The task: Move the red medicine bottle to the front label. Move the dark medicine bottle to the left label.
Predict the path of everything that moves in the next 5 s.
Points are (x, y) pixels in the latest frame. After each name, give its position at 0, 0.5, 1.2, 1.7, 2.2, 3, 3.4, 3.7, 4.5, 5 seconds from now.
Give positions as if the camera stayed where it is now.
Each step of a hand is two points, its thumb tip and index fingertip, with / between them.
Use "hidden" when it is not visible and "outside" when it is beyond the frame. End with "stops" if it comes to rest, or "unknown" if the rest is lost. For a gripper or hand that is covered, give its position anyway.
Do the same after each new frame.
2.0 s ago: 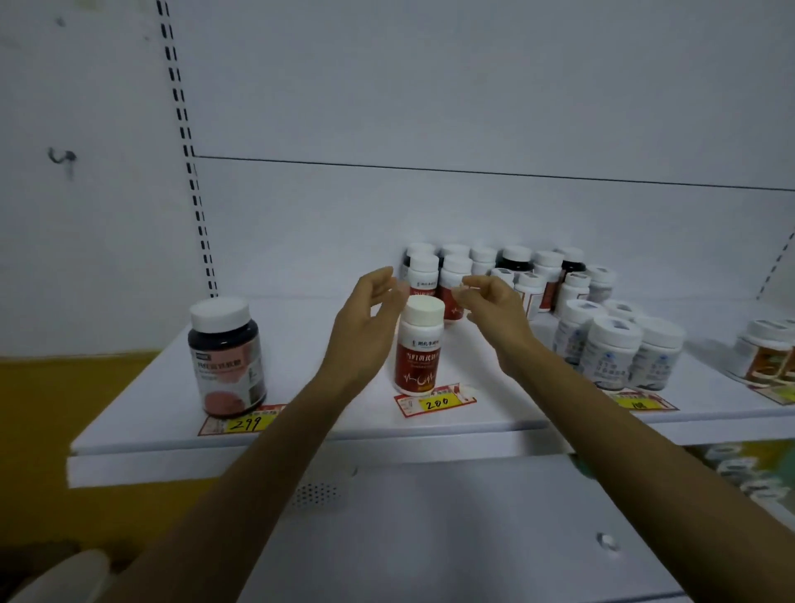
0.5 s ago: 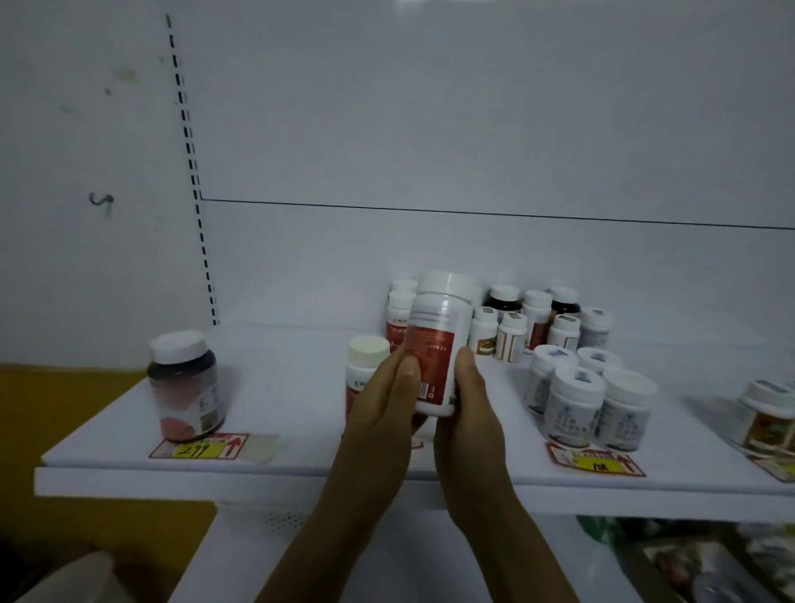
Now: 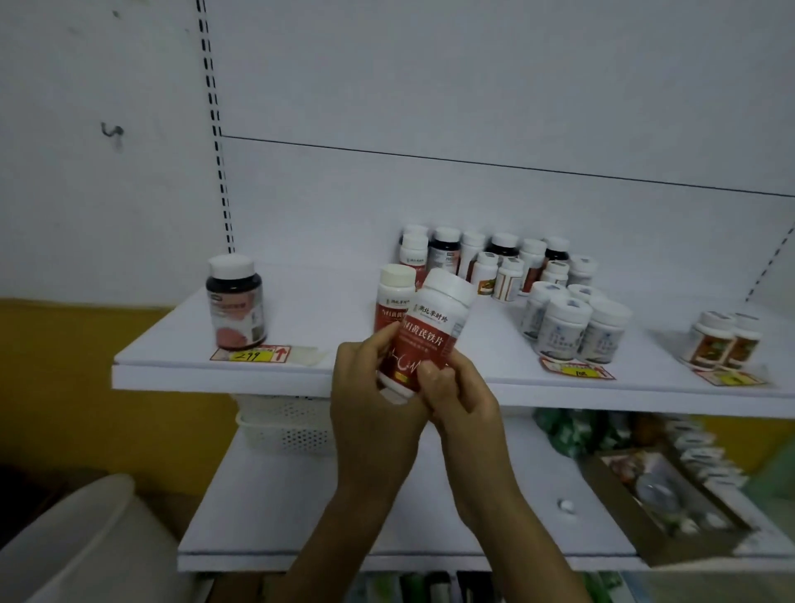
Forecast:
white bottle with red label: (425, 334) (443, 337) (433, 308) stops
white bottle with red label: (414, 255) (414, 255) (414, 255) (414, 255) (414, 255) (413, 261) (384, 216) (375, 193) (381, 257) (379, 284)
left hand: (448, 369)/(400, 322) (425, 405)/(390, 341) (407, 335)/(370, 300) (406, 335)/(371, 301) (398, 307)/(362, 282) (385, 200)/(381, 200) (372, 203)/(370, 203) (351, 193)/(372, 207) (364, 237)/(376, 241) (377, 256)/(390, 273)
right hand: (416, 360)/(419, 339) (415, 364)/(444, 332) (414, 336)/(440, 303) (407, 340)/(437, 306) (464, 279)/(468, 274) (398, 242)/(416, 230) (377, 176)/(396, 186) (367, 143)/(389, 161) (369, 219)/(387, 226) (379, 257)/(393, 256)

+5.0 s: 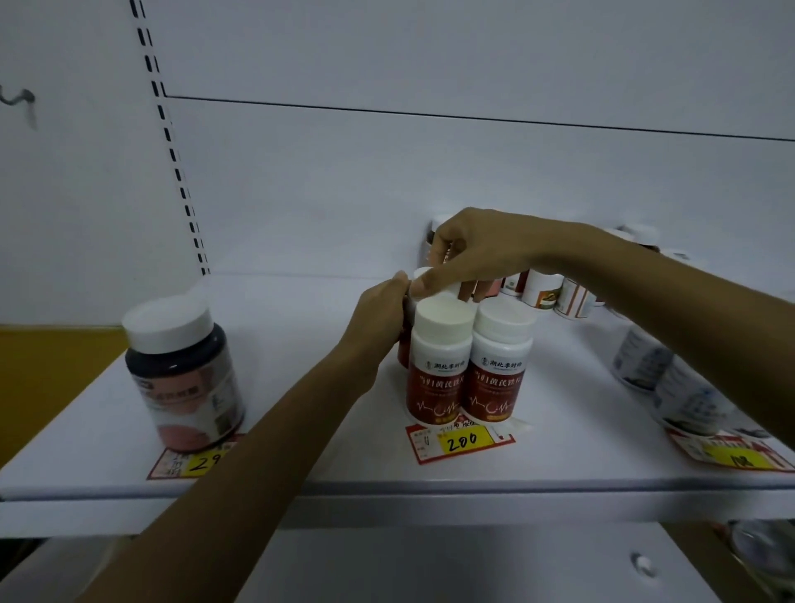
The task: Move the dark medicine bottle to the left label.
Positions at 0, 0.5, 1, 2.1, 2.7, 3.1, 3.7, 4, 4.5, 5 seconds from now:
white bottle with red label: (411, 321) (422, 307) stops
dark bottle with pink label: (437, 236) (448, 257) (432, 237) (358, 263) (295, 357) (265, 378) stops
dark bottle with pink label: (487, 287) (487, 287) (487, 287) (487, 287) (487, 287) (487, 287) (487, 287) (487, 287) (487, 287) (485, 265)
left hand: (405, 275)/(426, 299) (385, 225)/(409, 242) (384, 206)/(380, 198) (312, 307)/(331, 269) (187, 448)/(91, 360) (232, 427)/(194, 369) (162, 414)/(58, 301) (388, 344)/(374, 191) (552, 261)/(528, 219) (554, 252)/(528, 217)
right hand: (412, 282)/(430, 275) (439, 220)/(450, 206) (416, 208)/(437, 190) (364, 334)/(395, 265) (257, 426)/(320, 342) (220, 445)/(291, 362) (246, 430)/(319, 341) (419, 253)/(436, 230) (558, 225)/(560, 209) (476, 235)/(480, 214)

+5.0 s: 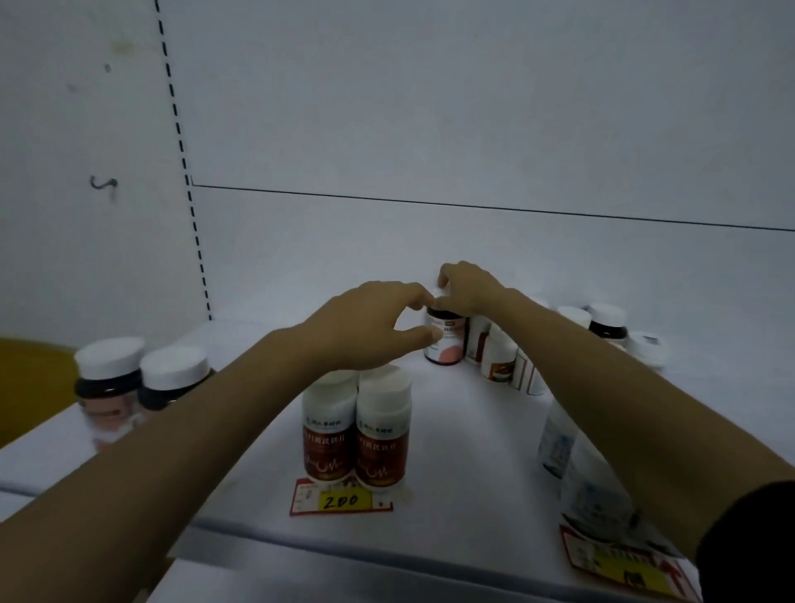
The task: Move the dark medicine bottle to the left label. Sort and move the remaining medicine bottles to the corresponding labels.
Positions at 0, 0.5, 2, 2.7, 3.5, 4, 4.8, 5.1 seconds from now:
dark bottle with pink label: (445, 332) (431, 245) (375, 311) (173, 328) (172, 335) stops
left hand: (441, 328)/(436, 293) (457, 273)/(425, 214) (319, 303)/(307, 263) (72, 321)/(126, 326) (136, 233)/(178, 228) (564, 345)/(535, 283) (529, 329)/(527, 332) (527, 326)/(520, 316)
right hand: (431, 304)/(442, 285) (427, 185)/(444, 202) (361, 288)/(370, 257) (135, 320)/(172, 305) (201, 273)/(250, 257) (648, 362)/(661, 325) (522, 334)/(551, 334) (539, 320)/(544, 316)

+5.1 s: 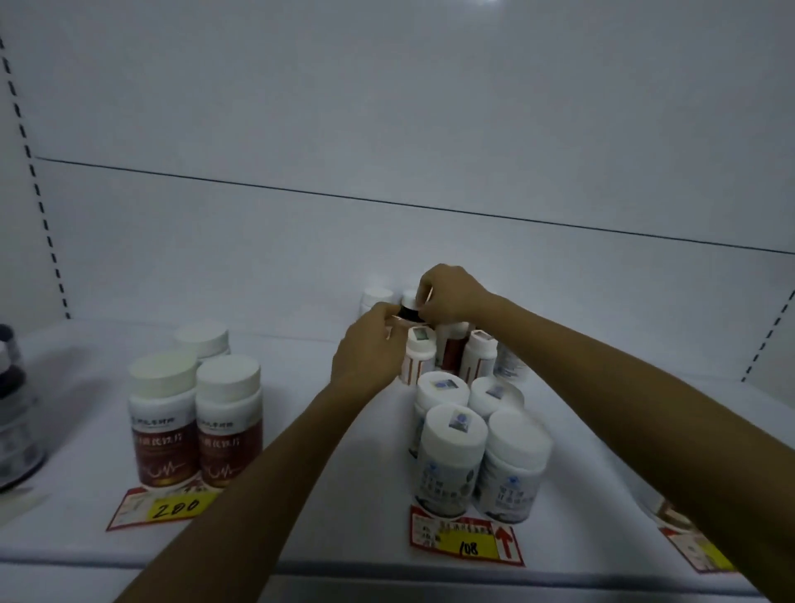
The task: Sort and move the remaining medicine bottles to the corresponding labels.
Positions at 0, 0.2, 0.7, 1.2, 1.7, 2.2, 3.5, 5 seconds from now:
small bottle with orange and green label: (419, 356) (419, 356) (421, 349) (592, 275) outside outside (650, 418) hidden
left hand: (400, 315)/(398, 306) (405, 325)/(402, 318) (395, 352)/(386, 336) (629, 292)/(602, 281) outside outside (716, 511)/(646, 408) (472, 327)/(464, 317)
right hand: (420, 311)/(426, 307) (418, 325)/(433, 316) (418, 338)/(434, 336) (634, 233)/(610, 224) outside outside (645, 413)/(632, 416) (464, 339)/(481, 327)

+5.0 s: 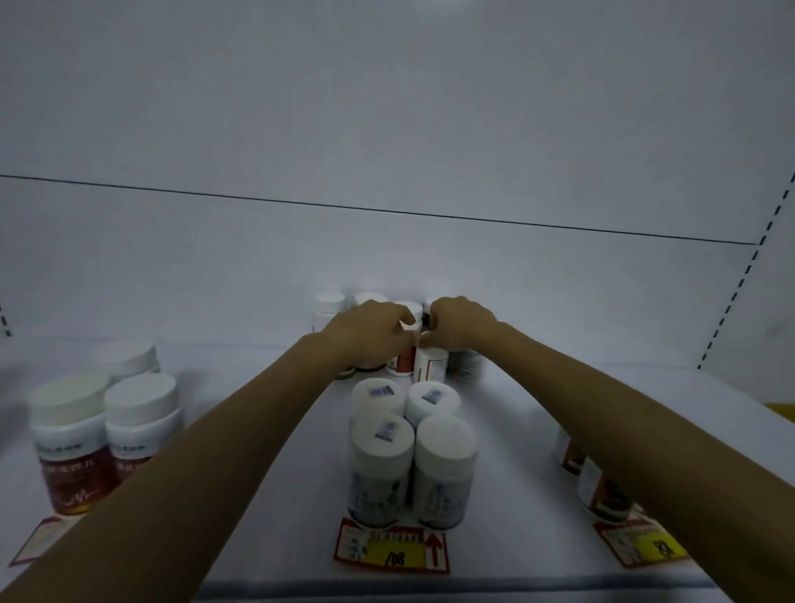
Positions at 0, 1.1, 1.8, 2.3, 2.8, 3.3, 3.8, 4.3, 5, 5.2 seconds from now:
small bottle with orange and green label: (430, 361) (640, 310) (649, 359) (635, 413) stops
white jar with pale blue-printed label: (465, 364) (465, 364) (465, 364) (465, 364) (465, 364) (465, 364) (465, 364) (465, 364) (474, 354) (505, 340)
left hand: (415, 331)/(411, 320) (661, 332)/(615, 288) (602, 409)/(551, 379) (637, 415)/(592, 387) (632, 413)/(583, 390) (620, 412)/(588, 394) (587, 404)/(609, 410) (508, 382)/(510, 383) (522, 394)/(501, 378) (524, 388)/(495, 369)
right hand: (414, 341)/(432, 329) (650, 281)/(625, 274) (645, 334)/(632, 318) (627, 408)/(609, 391) (639, 409)/(620, 413) (643, 412)/(614, 406) (640, 415)/(616, 412) (575, 341)/(563, 347) (471, 348)/(473, 328) (510, 326)/(510, 307)

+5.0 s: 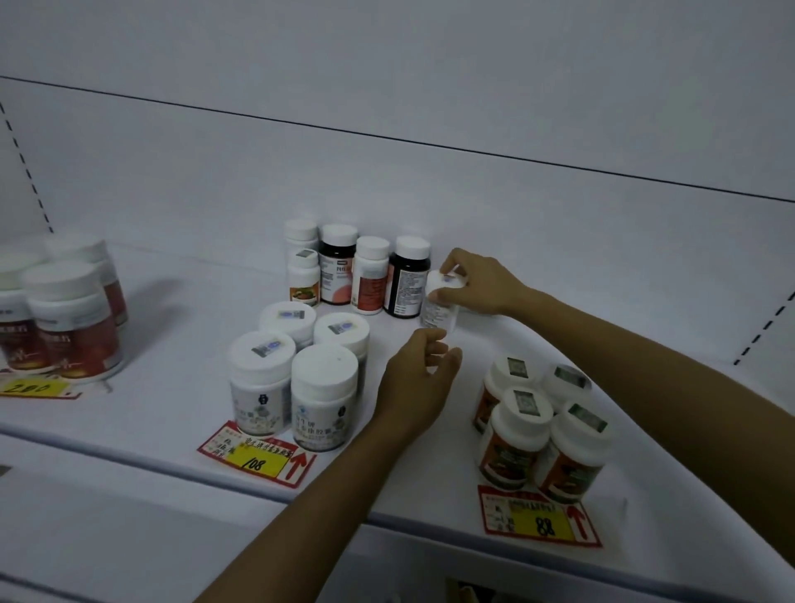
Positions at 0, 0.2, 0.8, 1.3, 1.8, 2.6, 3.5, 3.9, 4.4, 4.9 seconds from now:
white jar with pale blue-printed label: (441, 302) (465, 289) (511, 374) (433, 404) (330, 354) (322, 262) (302, 292) (302, 294) (305, 297) (274, 303)
left hand: (455, 345)/(445, 327) (455, 338)/(437, 315) (477, 409)/(426, 338) (429, 497)/(374, 407) (321, 443)/(269, 361) (289, 409)/(247, 312) (231, 360)/(273, 332) (241, 363)/(277, 340) (237, 364)/(278, 343) (217, 365)/(268, 343)
right hand: (432, 293)/(444, 274) (464, 272)/(475, 252) (513, 395)/(556, 315) (461, 366)/(474, 303) (344, 342)/(368, 288) (308, 264)/(333, 224) (297, 286)/(307, 288) (300, 286)/(313, 290) (305, 289)/(310, 280) (267, 285)/(285, 274)

